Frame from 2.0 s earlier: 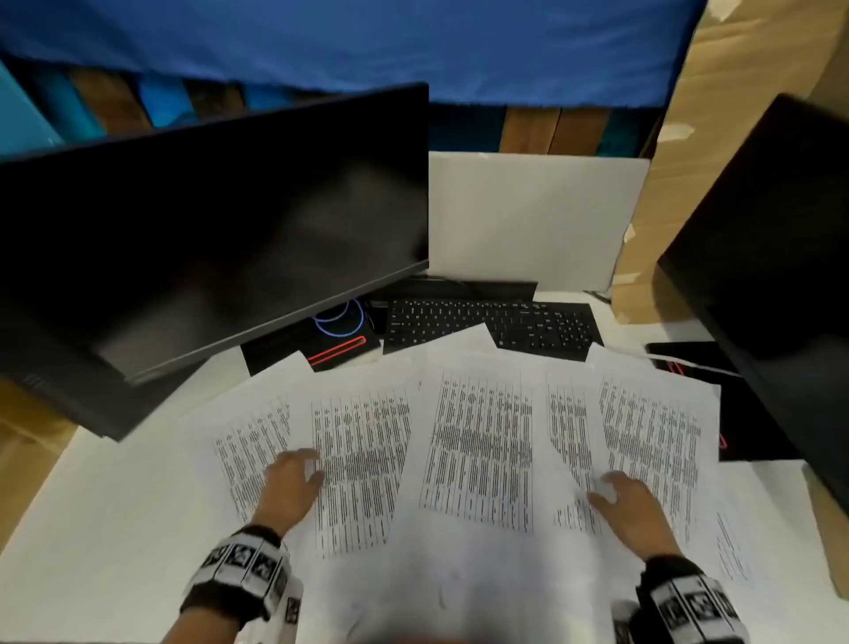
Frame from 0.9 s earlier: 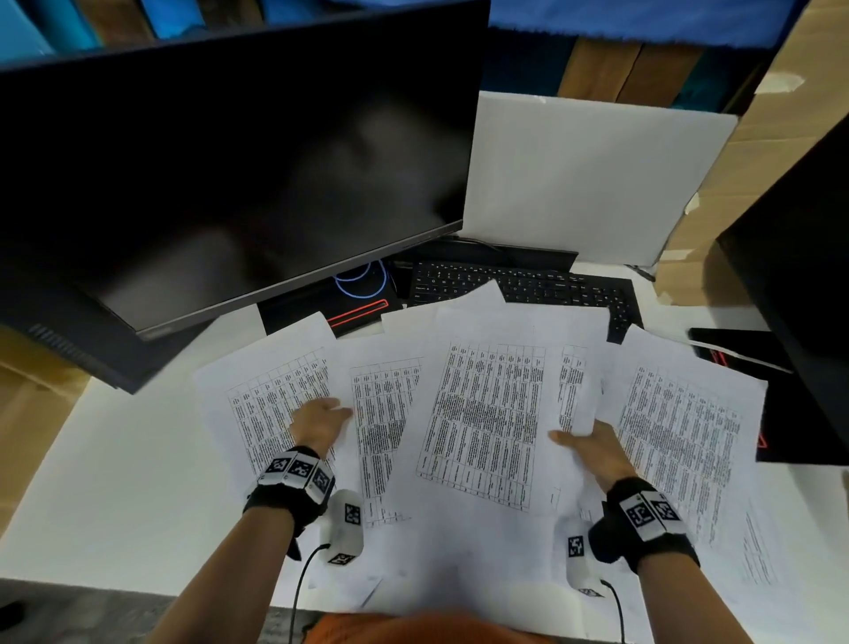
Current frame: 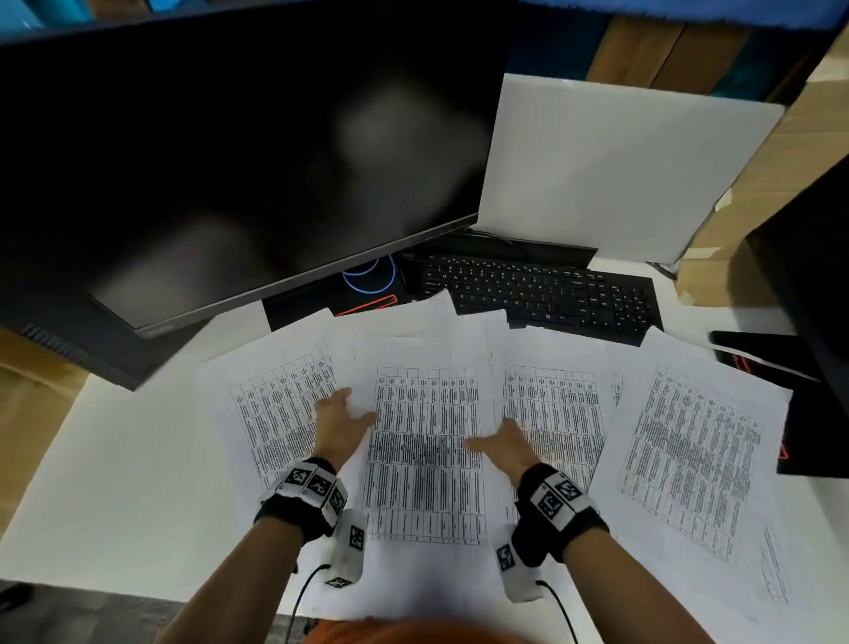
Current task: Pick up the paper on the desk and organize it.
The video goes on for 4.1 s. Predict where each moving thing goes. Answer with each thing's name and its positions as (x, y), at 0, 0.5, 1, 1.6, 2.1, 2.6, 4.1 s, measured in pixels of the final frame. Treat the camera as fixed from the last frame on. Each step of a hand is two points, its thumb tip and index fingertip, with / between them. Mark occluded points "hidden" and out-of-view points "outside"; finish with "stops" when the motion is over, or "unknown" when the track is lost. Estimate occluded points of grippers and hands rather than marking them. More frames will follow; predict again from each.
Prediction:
stack of printed papers: (424, 451) (466, 327) (470, 357) (466, 371) (470, 345) (465, 333) (471, 336)
bunch of printed sheets: (690, 458) (690, 458) (690, 458) (690, 458) (690, 458) (690, 458) (658, 438)
left hand: (378, 415)/(349, 391) (392, 340)/(390, 332) (417, 342)/(420, 325) (417, 355)/(421, 329) (429, 363)/(420, 337) (428, 357)/(404, 335) (433, 356)/(413, 340)
right hand: (460, 438)/(497, 415) (514, 364)/(549, 354) (526, 363)/(551, 354) (522, 368)/(530, 345) (526, 378)/(532, 349) (697, 501)/(778, 531) (726, 476)/(731, 460)

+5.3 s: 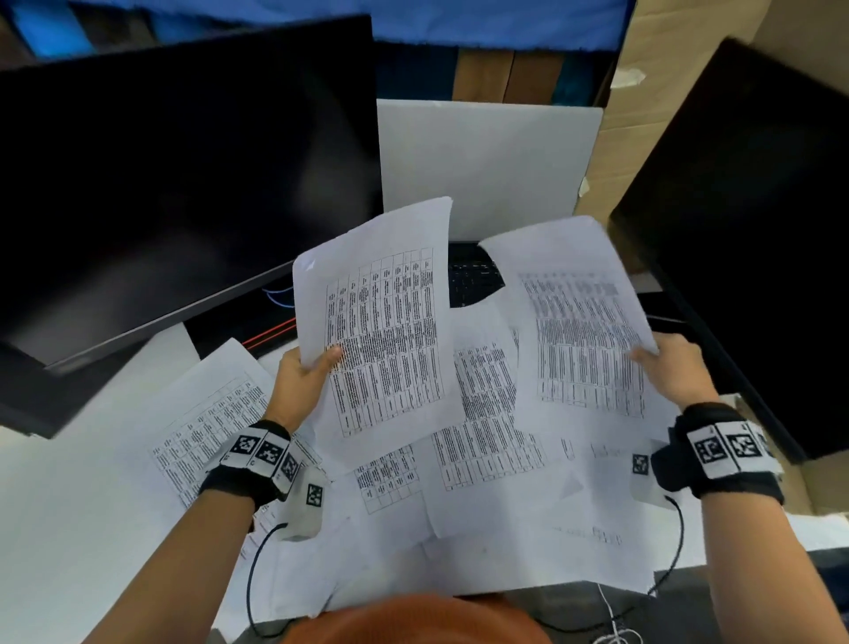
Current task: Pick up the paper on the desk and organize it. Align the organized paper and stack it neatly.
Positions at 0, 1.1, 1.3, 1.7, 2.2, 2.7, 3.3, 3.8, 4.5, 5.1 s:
stack of printed papers: (382, 339) (380, 344) (381, 343) (359, 333) (335, 269) (416, 280) (423, 306) (421, 312) (428, 310) (426, 301)
bunch of printed sheets: (581, 339) (645, 279) (646, 223) (550, 172) (473, 233) hidden hidden hidden hidden hidden
bunch of printed sheets: (208, 436) (208, 436) (208, 436) (208, 436) (208, 436) (208, 436) (208, 436) (208, 436) (223, 453) (249, 447)
left hand: (339, 345)/(341, 344) (340, 344)/(339, 343) (343, 339)/(343, 334) (359, 321)/(362, 317) (369, 307)/(379, 297) (351, 298)/(353, 282) (372, 298)/(371, 275) (374, 304)/(372, 274) (263, 401)/(212, 383) (241, 466)/(174, 483)
right hand: (635, 348)/(635, 349) (733, 268)/(709, 269) (741, 234)/(728, 239) (601, 221)/(592, 199) (517, 274)/(515, 259) (481, 279)/(487, 254) (473, 288)/(476, 266) (471, 295)/(474, 269) (464, 316)/(472, 302) (464, 313)/(498, 306)

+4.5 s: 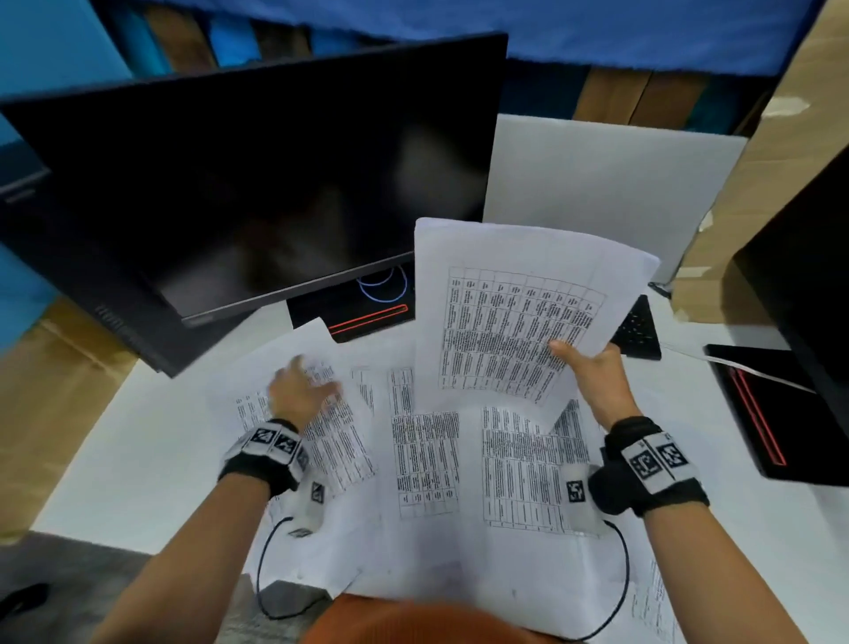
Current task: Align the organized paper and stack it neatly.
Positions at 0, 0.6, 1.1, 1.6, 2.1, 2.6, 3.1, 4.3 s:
stack of printed papers: (515, 325) (513, 317) (521, 312) (522, 311) (528, 310) (539, 319) (552, 329) (503, 290)
bunch of printed sheets: (302, 422) (320, 423) (344, 428) (347, 426) (353, 425) (358, 381) (331, 239) hidden
left hand: (343, 383)/(303, 357) (314, 437)/(257, 439) (317, 428)/(297, 411) (339, 437)/(292, 430) (349, 426)/(309, 420) (324, 378)/(319, 392) (270, 280)/(284, 291) (444, 313)/(441, 279)
right hand: (553, 338)/(562, 325) (553, 335)/(590, 334) (561, 338)/(566, 327) (558, 344)/(559, 331) (562, 355)/(562, 339) (573, 357)/(574, 343) (594, 351)/(598, 337) (547, 325)/(565, 309)

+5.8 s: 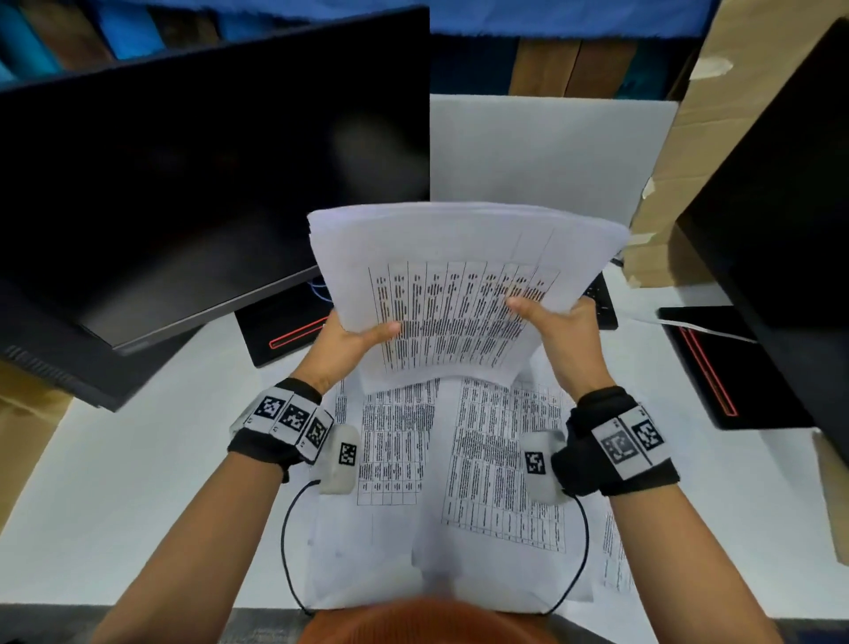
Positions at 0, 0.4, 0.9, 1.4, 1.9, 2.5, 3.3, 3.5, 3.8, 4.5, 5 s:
stack of printed papers: (454, 299) (459, 328) (429, 316) (429, 331) (430, 340) (422, 340) (419, 344) (416, 344) (410, 345) (439, 342) (452, 328)
bunch of printed sheets: (501, 465) (501, 465) (501, 465) (501, 465) (521, 473) (524, 461) (569, 401) (587, 374) (672, 269) hidden hidden
left hand: (399, 325)/(393, 289) (410, 340)/(407, 305) (385, 321)/(382, 293) (387, 334)/(382, 311) (388, 340)/(384, 321) (378, 342)/(376, 323) (376, 342)/(374, 324) (374, 343)/(371, 324) (370, 341)/(369, 331) (358, 296)/(391, 306) (403, 326)/(391, 295)
right hand: (507, 299)/(523, 286) (505, 318)/(516, 299) (582, 394)/(627, 395) (588, 452)/(677, 454) (582, 446)/(597, 441) (592, 440)/(625, 451) (617, 376)/(620, 392) (648, 352)/(648, 363) (745, 282)/(732, 296) (509, 333)/(518, 312) (499, 329)/(508, 304)

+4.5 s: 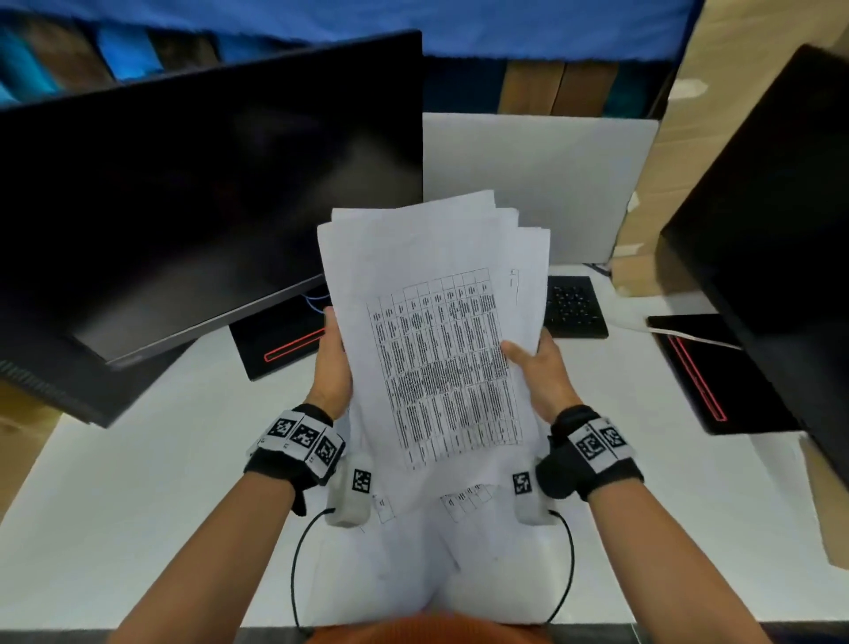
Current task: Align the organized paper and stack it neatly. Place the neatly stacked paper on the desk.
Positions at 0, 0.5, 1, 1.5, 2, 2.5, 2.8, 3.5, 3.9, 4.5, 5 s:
stack of printed papers: (435, 352) (449, 338) (451, 342) (452, 339) (501, 312) (529, 314) (523, 314) (535, 318) (542, 314) (559, 284) (549, 317)
bunch of printed sheets: (458, 515) (458, 515) (458, 515) (458, 515) (458, 515) (434, 448) (428, 448) (430, 442) (431, 439) (427, 438) (343, 269)
left hand: (356, 307)/(388, 317) (401, 336)/(389, 306) (400, 322)/(393, 292) (391, 322)/(397, 296) (343, 391)/(323, 366) (331, 438)/(281, 437) (348, 451)/(292, 445) (363, 406)/(333, 405) (374, 426)/(350, 429) (357, 398)/(347, 426) (291, 271)/(294, 295)
right hand: (504, 343)/(512, 322) (494, 338)/(503, 313) (493, 327)/(503, 300) (497, 326)/(515, 300) (534, 338)/(541, 328) (552, 349)/(592, 355) (546, 350)/(580, 353) (559, 353)/(581, 346) (560, 352)/(578, 337) (583, 327)/(598, 308) (581, 335)/(590, 333)

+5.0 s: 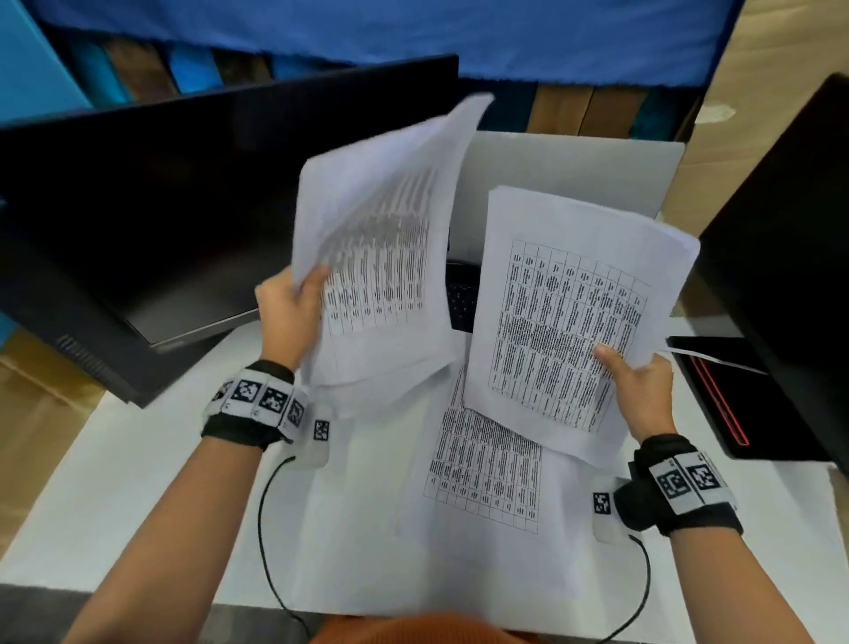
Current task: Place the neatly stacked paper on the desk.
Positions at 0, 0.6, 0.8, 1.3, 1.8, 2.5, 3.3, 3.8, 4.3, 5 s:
stack of printed papers: (568, 325) (585, 260) (474, 293) (482, 341) (477, 339) (482, 328) (401, 323) (397, 322) (399, 320) (478, 307)
bunch of printed sheets: (378, 259) (470, 245) hidden hidden hidden hidden hidden hidden hidden hidden
bunch of printed sheets: (484, 471) (484, 471) (484, 471) (484, 471) (484, 471) (484, 471) (490, 453) (498, 443) (610, 280) hidden
left hand: (326, 267)/(327, 289) (415, 296)/(418, 274) (418, 305)/(412, 275) (437, 308)/(437, 279) (443, 307)/(443, 271) (425, 340)/(433, 320) (364, 344)/(352, 327) (361, 339)/(351, 321) (363, 331)/(364, 320) (412, 315)/(420, 296)
right hand: (598, 344)/(607, 343) (545, 308)/(534, 305) (559, 292)/(542, 291) (528, 325)/(543, 305) (521, 322)/(536, 294) (531, 312)/(536, 293) (526, 455)/(582, 444) (533, 447)/(547, 441) (646, 330)/(662, 308) (517, 338)/(529, 313)

